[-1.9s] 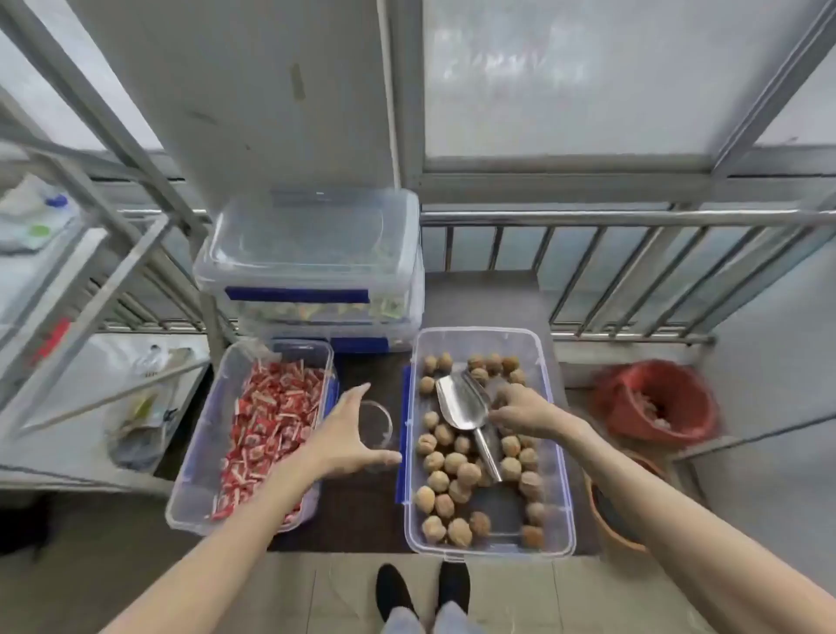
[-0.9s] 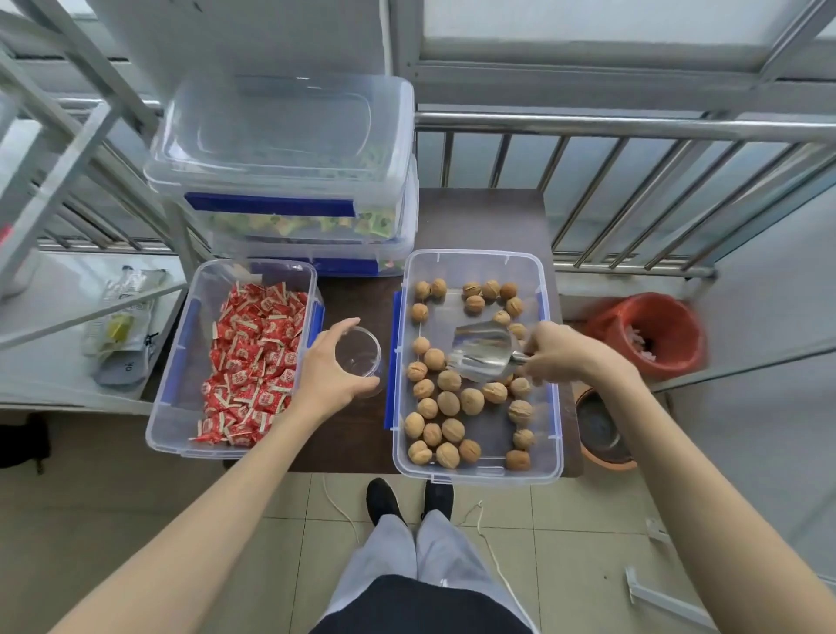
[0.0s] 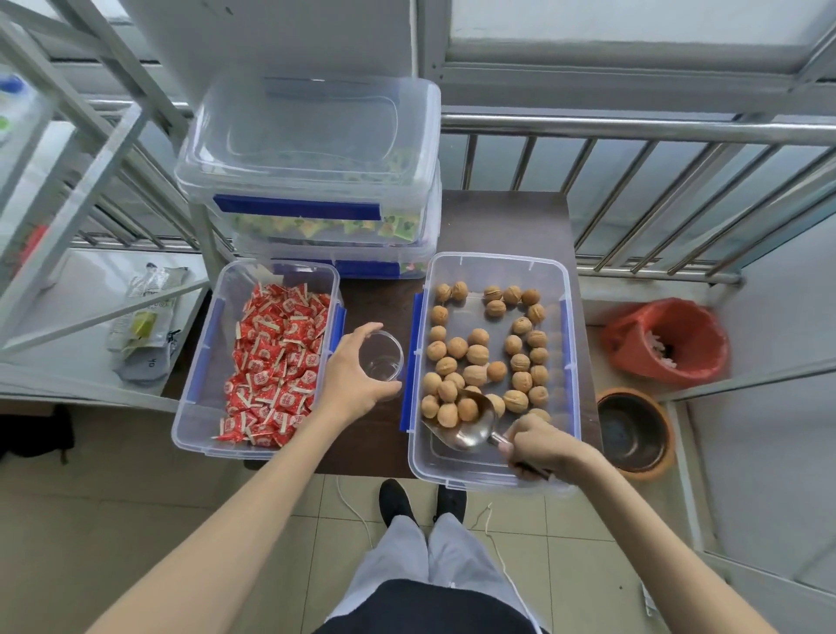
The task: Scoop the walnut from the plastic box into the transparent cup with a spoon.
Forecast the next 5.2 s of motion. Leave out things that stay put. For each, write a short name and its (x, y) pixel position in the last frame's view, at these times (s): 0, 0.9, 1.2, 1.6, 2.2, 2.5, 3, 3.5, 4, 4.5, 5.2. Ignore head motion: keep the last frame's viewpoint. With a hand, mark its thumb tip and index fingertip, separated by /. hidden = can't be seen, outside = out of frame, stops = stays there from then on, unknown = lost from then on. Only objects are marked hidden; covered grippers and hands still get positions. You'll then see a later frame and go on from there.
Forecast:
transparent plastic cup: (380, 358) (374, 361) (379, 358) (398, 325) (394, 325) (394, 330) (389, 343) (388, 346) (393, 346) (393, 345) (386, 346)
metal scoop: (466, 422) (462, 342) (475, 351) (484, 360) (483, 361) (483, 359) (511, 431) (507, 414) (481, 343) (483, 344) (471, 361)
scoopful of walnuts: (457, 410) (461, 336) (473, 348) (482, 358) (473, 356) (430, 341) (399, 341) stops
scoopful of walnuts: hidden hidden hidden hidden hidden hidden hidden hidden (478, 328) (478, 335) (466, 357)
left hand: (401, 382)/(381, 323) (403, 385)/(363, 340) (407, 383)/(370, 333) (442, 364)/(436, 297) (430, 366)/(448, 307) (435, 368)/(440, 310) (424, 375)/(407, 314) (422, 371)/(405, 314) stops
right hand: (507, 450)/(511, 459) (474, 387)/(474, 375) (497, 399)/(482, 390) (540, 405)/(522, 409) (532, 379)/(532, 400) (524, 368)/(531, 379) (551, 460)/(548, 471) (530, 449)/(527, 460) (485, 379)/(482, 383) (494, 389)/(482, 393) (518, 402)/(501, 406)

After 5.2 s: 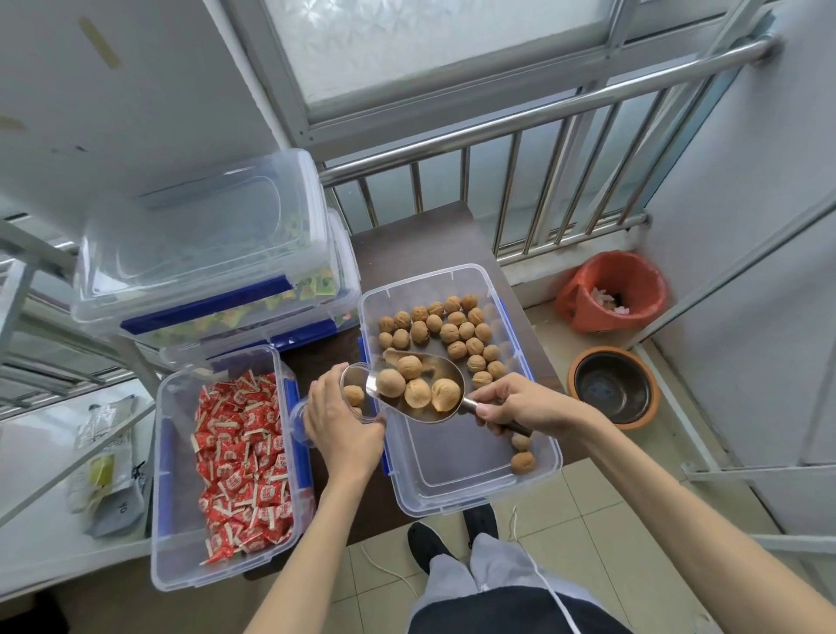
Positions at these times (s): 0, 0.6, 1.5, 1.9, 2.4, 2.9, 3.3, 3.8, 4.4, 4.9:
transparent plastic cup: (340, 404) (336, 405) (346, 402) (349, 402) (357, 411) (355, 406) (358, 409) (356, 406) (358, 409) (350, 417)
metal scoop: (423, 388) (395, 380) (502, 434) (473, 366) (457, 360) (458, 360) (426, 373) (421, 400) (429, 393) (445, 400)
scoopful of walnuts: (417, 386) (370, 392) (366, 396) (367, 396) (361, 412) (356, 409) (357, 411) (366, 406) hidden hidden
scoopful of walnuts: hidden hidden hidden (462, 356) (456, 355) (455, 357) (430, 377) (415, 403) (358, 408) (350, 418)
left hand: (381, 412)/(347, 366) (381, 415)/(349, 368) (383, 415)/(348, 367) (385, 414)/(348, 367) (391, 429)/(336, 382) (391, 424)/(336, 374) (391, 426)/(340, 377) (399, 422)/(364, 370) (393, 428)/(344, 378) (389, 430)/(334, 392)
right hand: (478, 409)/(466, 419) (427, 354)/(437, 365) (535, 451)/(535, 471) (486, 387)/(483, 401) (479, 407)/(471, 406) (482, 407)/(471, 399) (472, 415)/(458, 412) (460, 389)/(474, 403) (469, 381)/(505, 394) (469, 399)/(488, 418)

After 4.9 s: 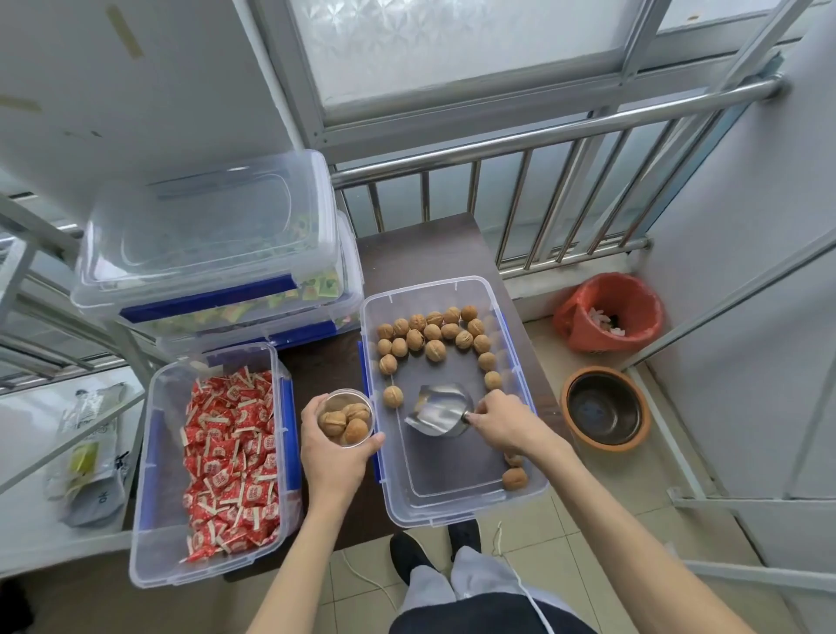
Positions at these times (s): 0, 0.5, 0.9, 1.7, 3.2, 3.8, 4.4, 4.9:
transparent plastic cup: (345, 421) (344, 422) (345, 423) (345, 422) (343, 422) (328, 428) (329, 437) (330, 436)
metal scoop: (441, 410) (417, 380) (411, 377) (418, 376) (393, 404) (408, 393) (445, 370) (410, 367)
scoopful of walnuts: hidden (396, 367) (407, 373) (407, 370) (345, 419) (328, 425) (328, 435) (328, 433)
left hand: (383, 437)/(331, 395) (382, 437)/(329, 393) (382, 436)/(329, 394) (381, 436)/(330, 395) (384, 439)/(332, 393) (366, 447)/(318, 407) (373, 443)/(312, 412) (370, 443)/(309, 412)
right hand: (466, 411)/(483, 431) (447, 417)/(442, 428) (434, 413)/(435, 427) (441, 416)/(433, 405) (411, 384)/(431, 386) (451, 371)/(492, 409) (475, 402)/(466, 419) (427, 403)/(426, 413)

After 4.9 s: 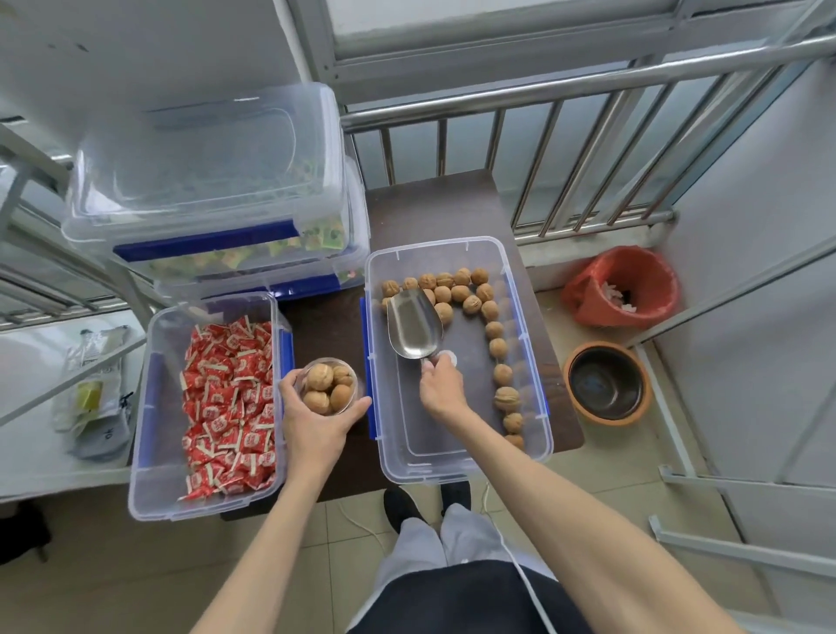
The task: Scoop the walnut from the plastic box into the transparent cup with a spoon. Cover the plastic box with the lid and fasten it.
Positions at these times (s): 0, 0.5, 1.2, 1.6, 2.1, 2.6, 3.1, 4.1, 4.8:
clear plastic box lid: (206, 163) (206, 163) (211, 154) (300, 146) (462, 352) (453, 363) stops
left hand: (369, 400)/(308, 365) (244, 305)/(185, 297) (95, 177)/(79, 188) (163, 216)/(190, 211) (506, 467)/(547, 459) (515, 458)/(537, 468) (397, 421)/(349, 413) (409, 418)/(369, 411) (406, 422)/(361, 390)
right hand: (429, 364)/(427, 374) (372, 242)/(374, 221) (302, 163)/(332, 144) (417, 60)/(440, 84) (466, 211)/(474, 200) (438, 251)/(436, 231) (487, 295)/(516, 269) (505, 297)/(534, 301) (506, 319)/(526, 318)

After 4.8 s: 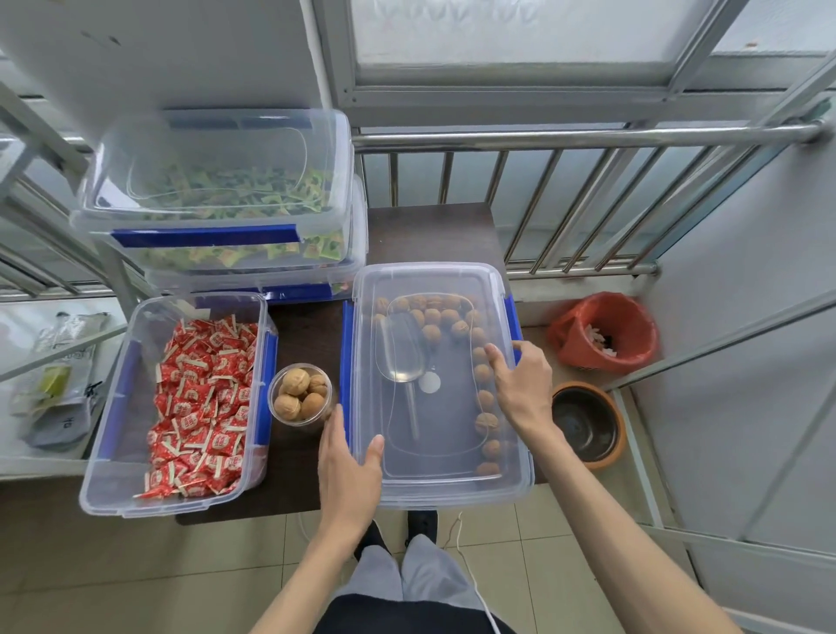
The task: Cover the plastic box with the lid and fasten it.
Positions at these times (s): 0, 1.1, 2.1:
left hand: (381, 436)/(339, 400) (384, 428)/(338, 413) (381, 415)/(349, 374)
right hand: (490, 345)/(509, 346) (500, 344)/(535, 349) (499, 344)/(514, 336)

